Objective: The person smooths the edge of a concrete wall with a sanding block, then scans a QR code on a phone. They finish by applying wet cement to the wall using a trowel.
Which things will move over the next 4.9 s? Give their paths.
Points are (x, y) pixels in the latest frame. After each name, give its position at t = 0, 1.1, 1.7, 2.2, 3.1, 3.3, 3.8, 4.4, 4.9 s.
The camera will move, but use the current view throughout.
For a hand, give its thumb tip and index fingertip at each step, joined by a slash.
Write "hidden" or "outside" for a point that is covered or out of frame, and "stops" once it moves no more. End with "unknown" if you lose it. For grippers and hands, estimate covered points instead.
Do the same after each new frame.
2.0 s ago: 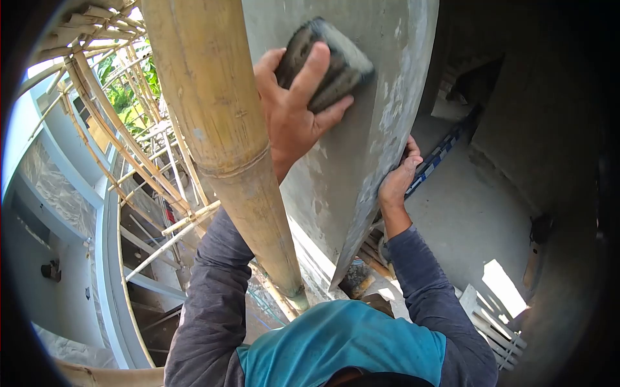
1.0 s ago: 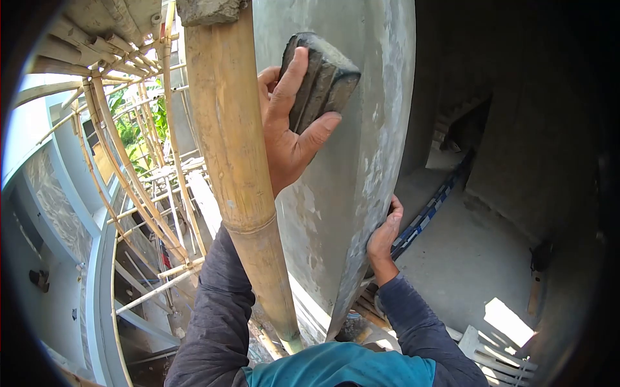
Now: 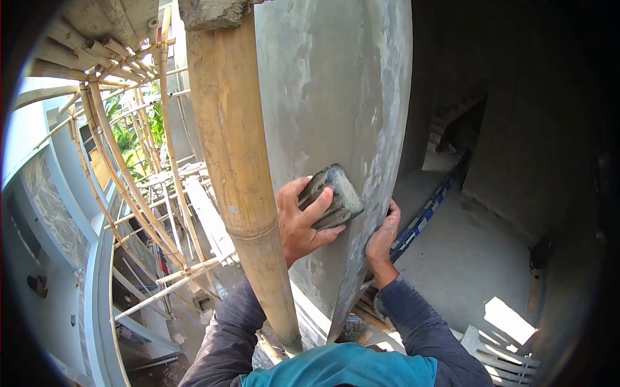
dark grey sanding sponge block: (331, 197) (329, 90) (308, 10) (291, 119) (310, 277) (402, 289) (437, 300) (399, 304) (401, 303)
left hand: (336, 222)/(328, 187) (341, 116)/(311, 64) outside (298, 118)/(276, 75) (278, 258)/(297, 230) (274, 316)/(292, 258) (281, 316)/(273, 278) (264, 311)/(240, 293) (199, 316)/(184, 300)
right hand: (392, 216)/(385, 198) (391, 216)/(387, 198) (390, 216)/(386, 199) (391, 215)/(389, 198) (322, 307)/(328, 280) (384, 308)/(389, 277) (433, 305)/(431, 294) (402, 302)/(403, 306) (394, 313)/(396, 318)

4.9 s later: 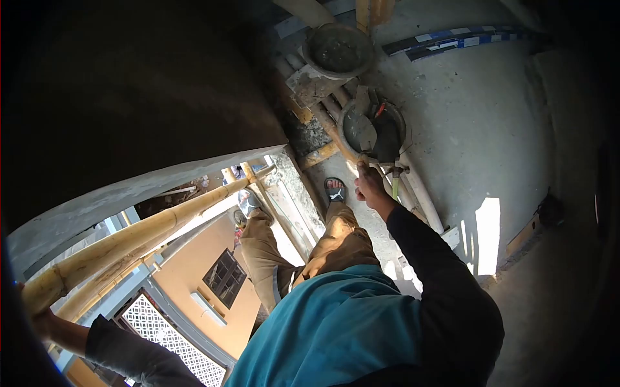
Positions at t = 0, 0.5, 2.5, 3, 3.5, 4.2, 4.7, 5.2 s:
wooden-handled cement trowel: (362, 145) (353, 62) hidden hidden hidden (125, 304) (143, 310) (151, 278)
right hand: (357, 163)/(357, 171) (361, 70)/(366, 65) unknown

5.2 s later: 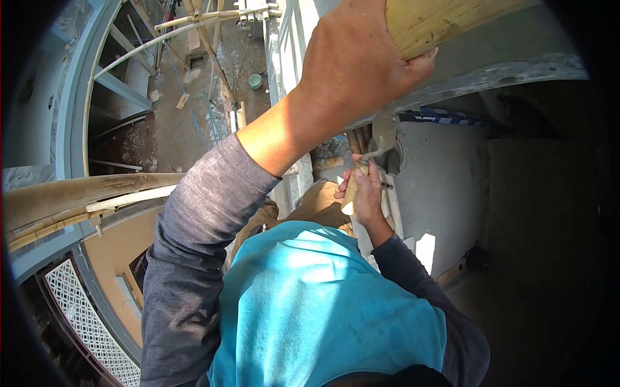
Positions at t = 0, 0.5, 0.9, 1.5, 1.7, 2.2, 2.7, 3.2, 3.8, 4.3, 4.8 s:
wooden-handled cement trowel: (374, 154) (371, 172) (392, 144) (393, 132) (376, 145) (403, 128) (436, 125) (485, 186) (395, 163) (388, 107) (383, 106)
left hand: (425, 46)/(392, 11) (426, 48)/(392, 9) (431, 55)/(401, 10) (429, 62)/(404, 13) (430, 57)/(400, 12) (431, 62)/(396, 17) (431, 62)/(392, 19) (424, 61)/(403, 32) (436, 33)/outside outside unknown
right hand: (356, 165)/(355, 153) (355, 182)/(355, 177) (370, 151)/(371, 143) (365, 142)/(370, 131) (355, 157)/(360, 143) (373, 137)/(379, 123) (400, 132)/(406, 114) (450, 176)/(460, 157) (392, 172)/(398, 168) (395, 111)/(394, 110) (391, 106)/(390, 105)

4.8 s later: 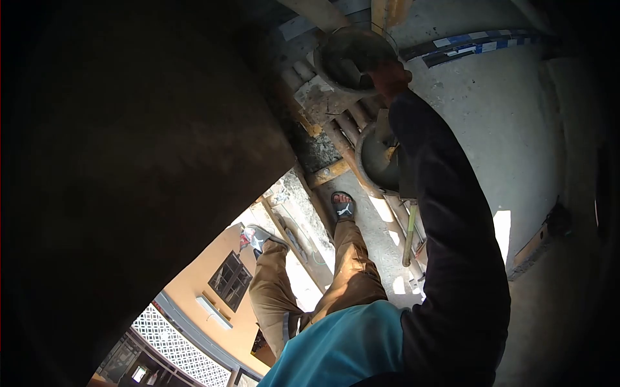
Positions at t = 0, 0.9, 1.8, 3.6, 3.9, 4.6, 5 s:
wooden-handled cement trowel: (359, 74) (377, 118) (226, 274) hidden hidden (172, 336) (173, 314)
right hand: (373, 70)/(372, 66) (379, 144)/(385, 126) (215, 284)/(218, 273) unknown

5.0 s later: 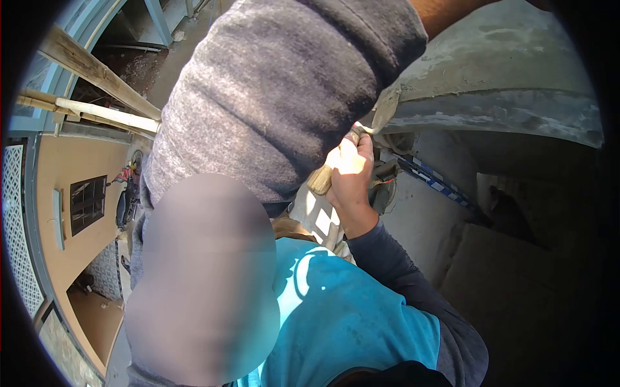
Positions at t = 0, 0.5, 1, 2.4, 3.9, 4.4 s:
wooden-handled cement trowel: (366, 130) (372, 139) (402, 134) (509, 129) (479, 148) hidden
right hand: (341, 133)/(350, 122) (343, 140)/(351, 128) (387, 133)/(385, 117) (498, 131)/(486, 100) (472, 149)/(453, 121) unknown

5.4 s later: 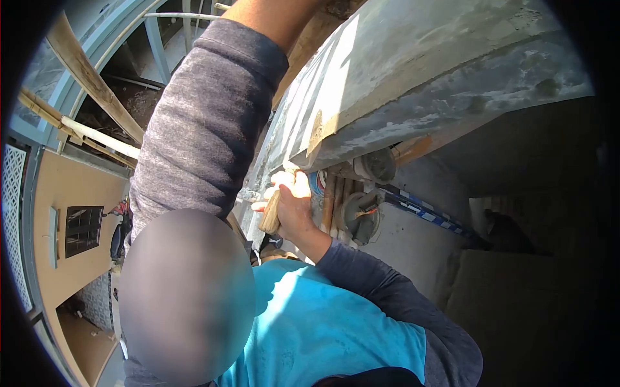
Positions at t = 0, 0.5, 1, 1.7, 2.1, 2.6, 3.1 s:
wooden-handled cement trowel: hidden hidden (360, 217) (377, 171) (380, 168) (385, 170) (395, 187)

